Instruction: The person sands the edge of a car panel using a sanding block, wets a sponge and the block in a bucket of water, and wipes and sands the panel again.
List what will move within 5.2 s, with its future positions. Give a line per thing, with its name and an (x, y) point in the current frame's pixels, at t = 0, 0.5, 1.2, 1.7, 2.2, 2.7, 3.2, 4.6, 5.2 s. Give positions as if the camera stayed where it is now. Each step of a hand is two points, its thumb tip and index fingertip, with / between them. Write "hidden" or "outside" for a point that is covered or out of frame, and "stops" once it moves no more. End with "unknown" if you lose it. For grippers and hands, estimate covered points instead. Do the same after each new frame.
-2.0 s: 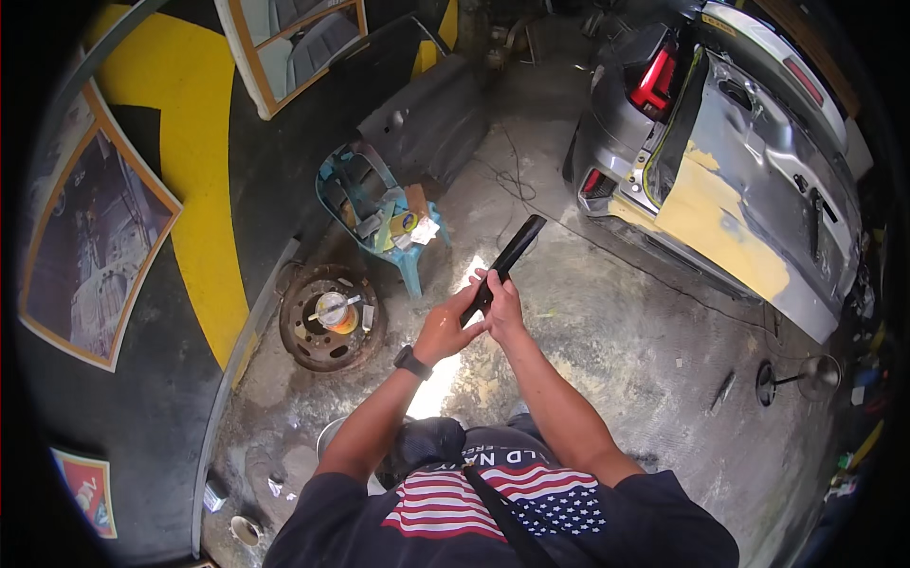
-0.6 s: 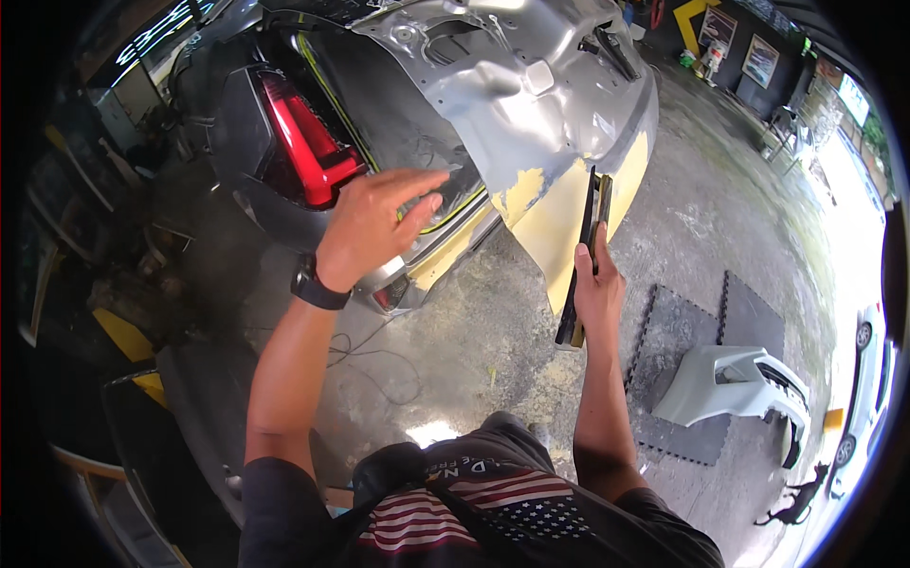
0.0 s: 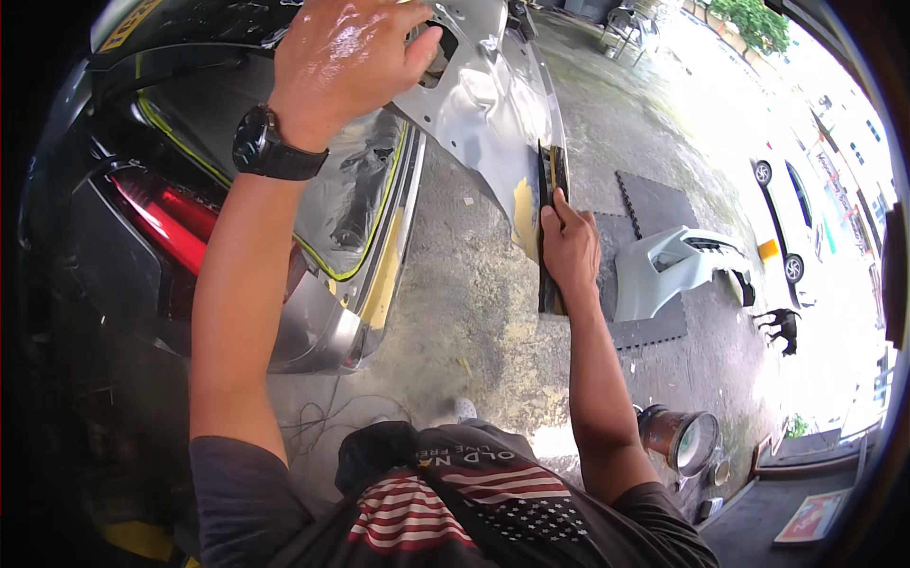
long black sanding block: (553, 227) (575, 260) (574, 244) (571, 228) (584, 269) (566, 265) (560, 296) (589, 312) (569, 260)
left hand: (433, 31)/(427, 10) (489, 60)/(470, 52) (483, 73)/(478, 29) (498, 61)/(481, 39) (513, 115)/(468, 129) (514, 126)/(471, 128) (505, 124)/(471, 126) (520, 129)/(478, 137) (512, 135)/(472, 139)
right hand: (549, 214)/(560, 195) (562, 206)/(576, 190) (559, 220)/(599, 192) (557, 212)/(588, 172) (562, 216)/(588, 176) (551, 228)/(583, 184) (552, 256)/(589, 211) (570, 242)/(589, 203) (558, 225)/(589, 182)

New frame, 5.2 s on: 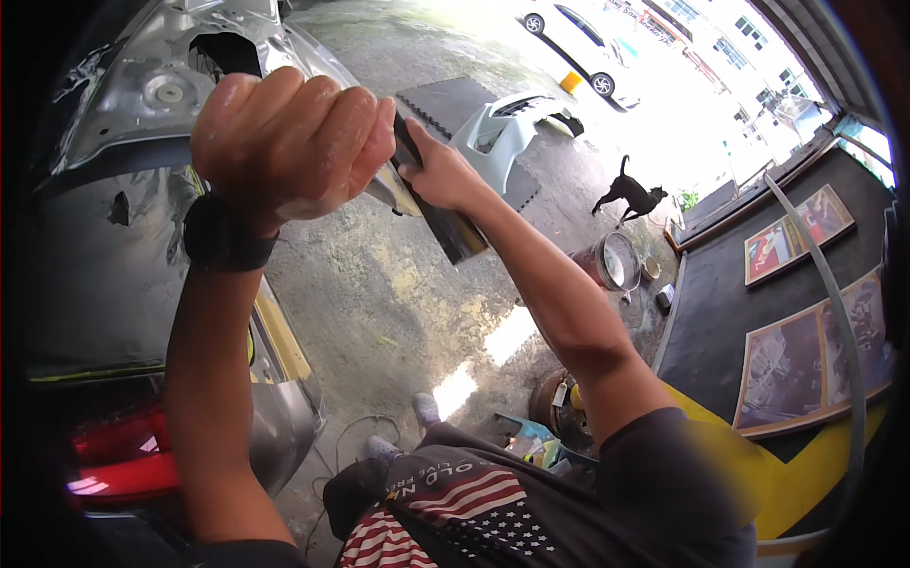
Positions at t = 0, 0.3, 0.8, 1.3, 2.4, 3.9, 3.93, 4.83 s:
long black sanding block: (435, 195) (415, 167) (418, 173) (444, 215) (477, 200) (487, 202) (479, 195) (422, 170)
left hand: (360, 111)/(321, 138) (378, 97)/(335, 126) (377, 103)/(331, 132) (373, 101)/(328, 135) (402, 80)/(369, 110) (473, 65)/(439, 84) (462, 75)/(427, 95) (405, 203)/(357, 206)
right hand: (407, 171)/(412, 117) (400, 163)/(409, 112) (400, 167)/(407, 111) (418, 195)/(427, 143) (438, 179)/(434, 153) (444, 164)/(445, 154) (440, 163)/(440, 154) (409, 174)/(417, 123)

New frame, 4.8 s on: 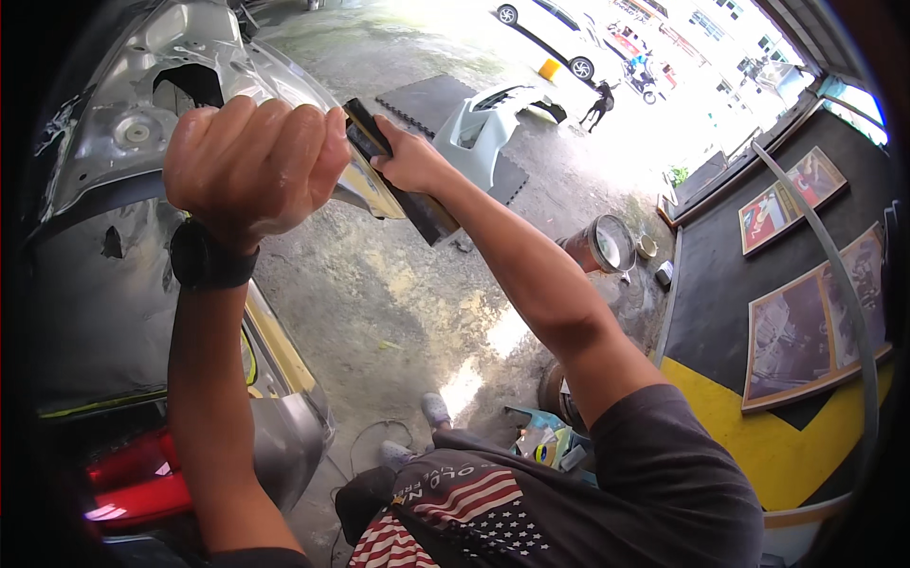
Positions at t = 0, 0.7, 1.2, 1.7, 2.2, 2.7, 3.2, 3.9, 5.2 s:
long black sanding block: (400, 172) (435, 208) (445, 201) (475, 217) (478, 239) (459, 224) (427, 214) (404, 185) (471, 223)
left hand: (367, 208)/(324, 216) (363, 151)/(324, 171) (373, 132)/(336, 157) (376, 80)/(348, 111) (374, 68)/(347, 103) (361, 71)/(335, 104) (337, 125)/(308, 153) (330, 171)/(299, 188) (396, 40)/(354, 74)
right hand: (387, 178)/(391, 126) (395, 181)/(405, 140) (407, 169)/(423, 141) (423, 168)/(427, 172) (425, 175)/(427, 170) (418, 185)/(420, 161) (401, 176)/(403, 152) (396, 175)/(400, 152) (425, 169)/(426, 168)

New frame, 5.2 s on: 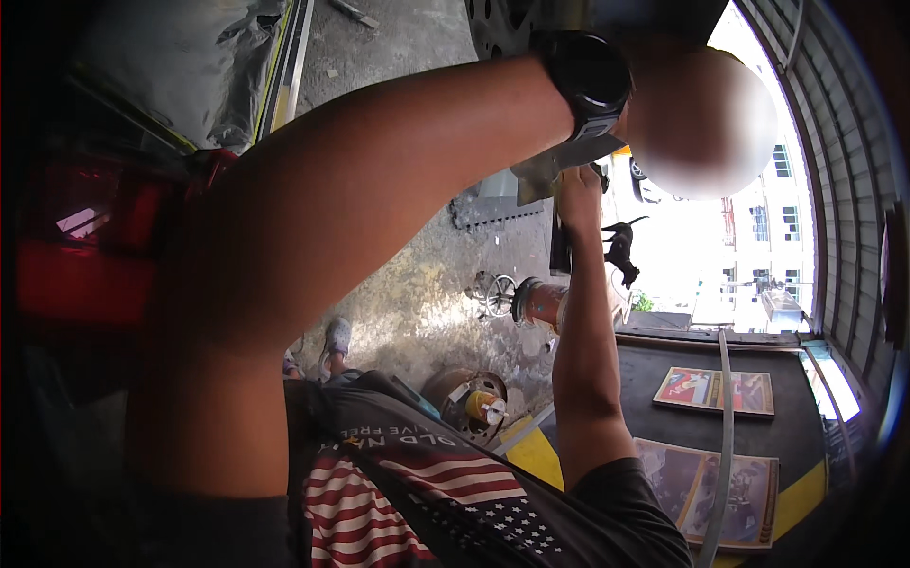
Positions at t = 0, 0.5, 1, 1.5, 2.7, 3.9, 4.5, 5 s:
long black sanding block: (560, 227) (553, 242) (562, 215) (543, 209) (548, 213) (567, 243) (567, 214) (553, 227)
left hand: (727, 128)/(699, 114) (725, 140)/(700, 121) (713, 162)/(693, 138) (658, 201)/(654, 172) (667, 185)/(671, 153) (687, 143)/(685, 112) (682, 141)/(680, 106) (656, 168)/(671, 131)
right hand: (570, 162)/(561, 159) (576, 162)/(558, 165) (562, 167)/(577, 159) (543, 161)/(572, 138) (553, 151)/(574, 130) (568, 164)/(585, 147) (562, 164)/(574, 157) (549, 160)/(578, 138)

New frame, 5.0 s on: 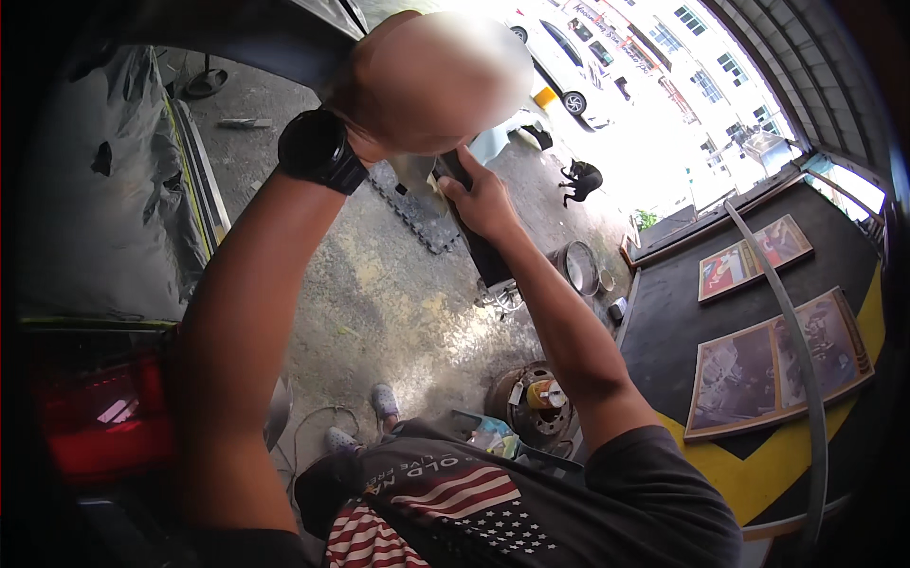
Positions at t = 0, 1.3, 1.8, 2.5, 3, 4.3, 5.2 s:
long black sanding block: (476, 220) (445, 202) (459, 199) (496, 231) (486, 204) (531, 390) (547, 390)
left hand: (489, 128)/(482, 86) (455, 159)/(463, 105) (471, 144)/(466, 89) (474, 77)/(442, 43) (472, 96)/(440, 54) (380, 221)/(391, 157) (444, 285)/(437, 271)
right hand: (436, 168)/(454, 131) (425, 169)/(440, 135) (431, 161)/(445, 127) (460, 158)/(462, 139) (456, 169)/(463, 142) (529, 384)/(527, 385) (554, 380)/(541, 386)

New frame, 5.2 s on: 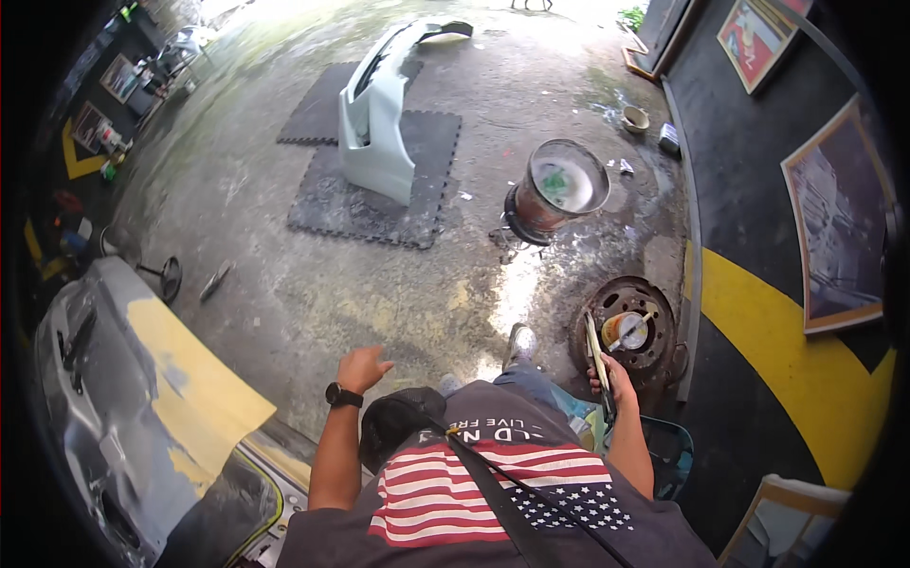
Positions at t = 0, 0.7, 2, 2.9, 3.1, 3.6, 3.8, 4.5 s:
long black sanding block: (600, 369) (581, 217) (575, 222) (447, 252) (318, 319) (216, 414) (204, 405) (210, 396)
green sponge with grey rag: (555, 182) (551, 186) hidden (259, 327) (206, 432) (117, 456) (117, 455) hidden
left hand: (392, 365)/(380, 351) (547, 220)/(546, 201) (551, 240)/(543, 233) (280, 327)/(276, 318) (208, 438)/(203, 433) (116, 464)/(113, 454) (113, 467)/(110, 449) (149, 517)/(130, 500)
right hand: (603, 354)/(592, 364) (572, 214)/(583, 211) (562, 218)/(574, 226) (445, 234)/(444, 237) (296, 323)/(294, 298) (197, 424)/(178, 396) (189, 414)/(173, 389) (193, 400)/(179, 378)

